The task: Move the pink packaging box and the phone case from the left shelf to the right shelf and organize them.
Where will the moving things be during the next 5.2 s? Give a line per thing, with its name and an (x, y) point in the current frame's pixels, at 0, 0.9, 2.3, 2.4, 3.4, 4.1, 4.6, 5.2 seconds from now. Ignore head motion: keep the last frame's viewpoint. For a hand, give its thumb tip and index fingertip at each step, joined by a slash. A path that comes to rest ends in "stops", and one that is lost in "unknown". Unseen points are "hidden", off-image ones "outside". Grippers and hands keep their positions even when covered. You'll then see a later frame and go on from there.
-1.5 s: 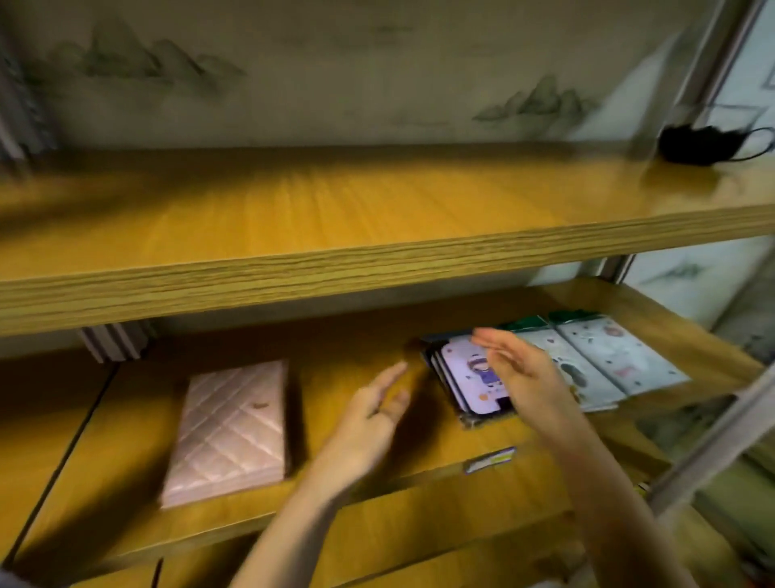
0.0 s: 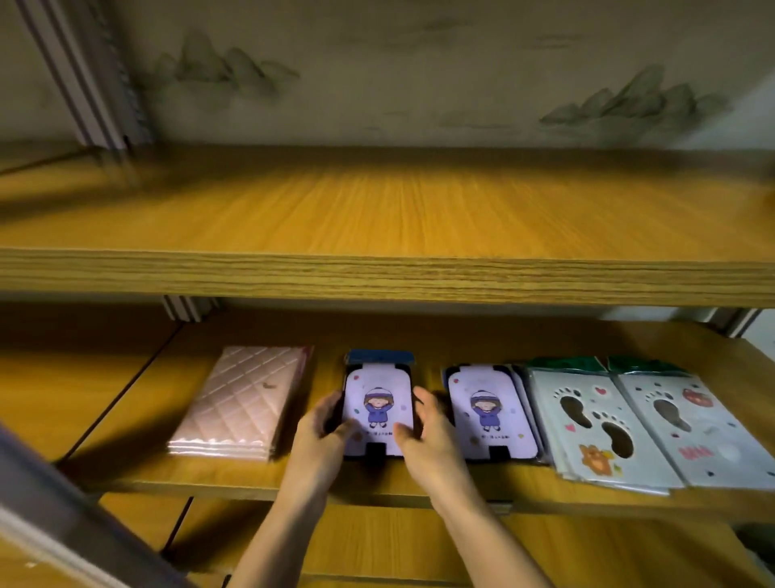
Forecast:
purple cartoon phone case pack: (488, 412) (484, 411) (470, 407) (484, 408) (474, 409) (460, 408) stops
white footprint pack with orange bear: (593, 424) (593, 424) (593, 424) (593, 424) (593, 424) (593, 424) (593, 424) (609, 426)
left hand: (360, 414)/(343, 381) (408, 405)/(405, 357) (459, 422)/(441, 380) (473, 424)/(455, 381) (463, 416)/(442, 379) (447, 427)/(428, 379) (511, 424)/(507, 373) (591, 429)/(563, 389)
right hand: (395, 419)/(413, 376) (490, 399)/(497, 364) (495, 418)/(494, 380) (502, 414)/(505, 377) (499, 414)/(501, 380) (482, 418)/(478, 375) (619, 416)/(607, 377) (637, 439)/(632, 387)

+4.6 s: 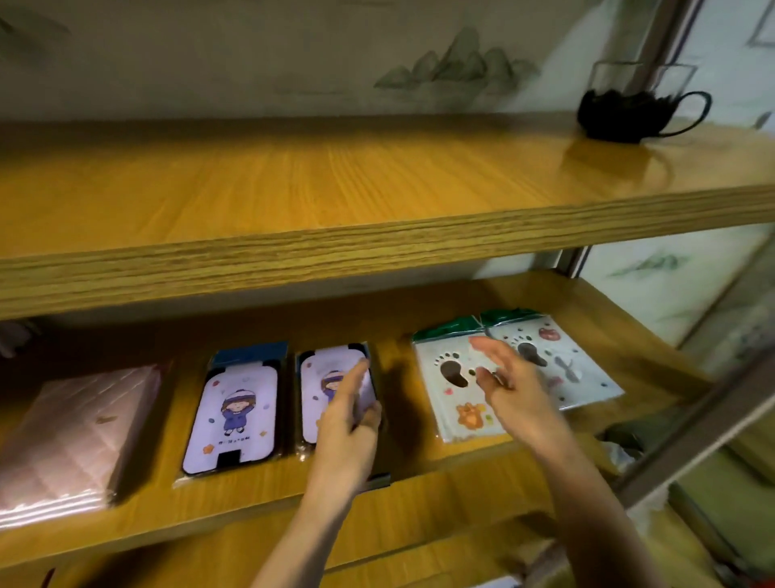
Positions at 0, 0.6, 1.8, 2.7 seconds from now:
white footprint pack with orange bear: (460, 381) (469, 378) (438, 375) (438, 375)
white footprint pack with pink lettering: (553, 359) (553, 359) (549, 360) (521, 353)
left hand: (377, 399)/(370, 349) (453, 385)/(429, 353) (543, 355)/(514, 327) (527, 365)/(501, 327)
right hand: (473, 368)/(462, 333) (490, 385)/(486, 338) (597, 346)/(585, 324) (555, 361)/(539, 323)

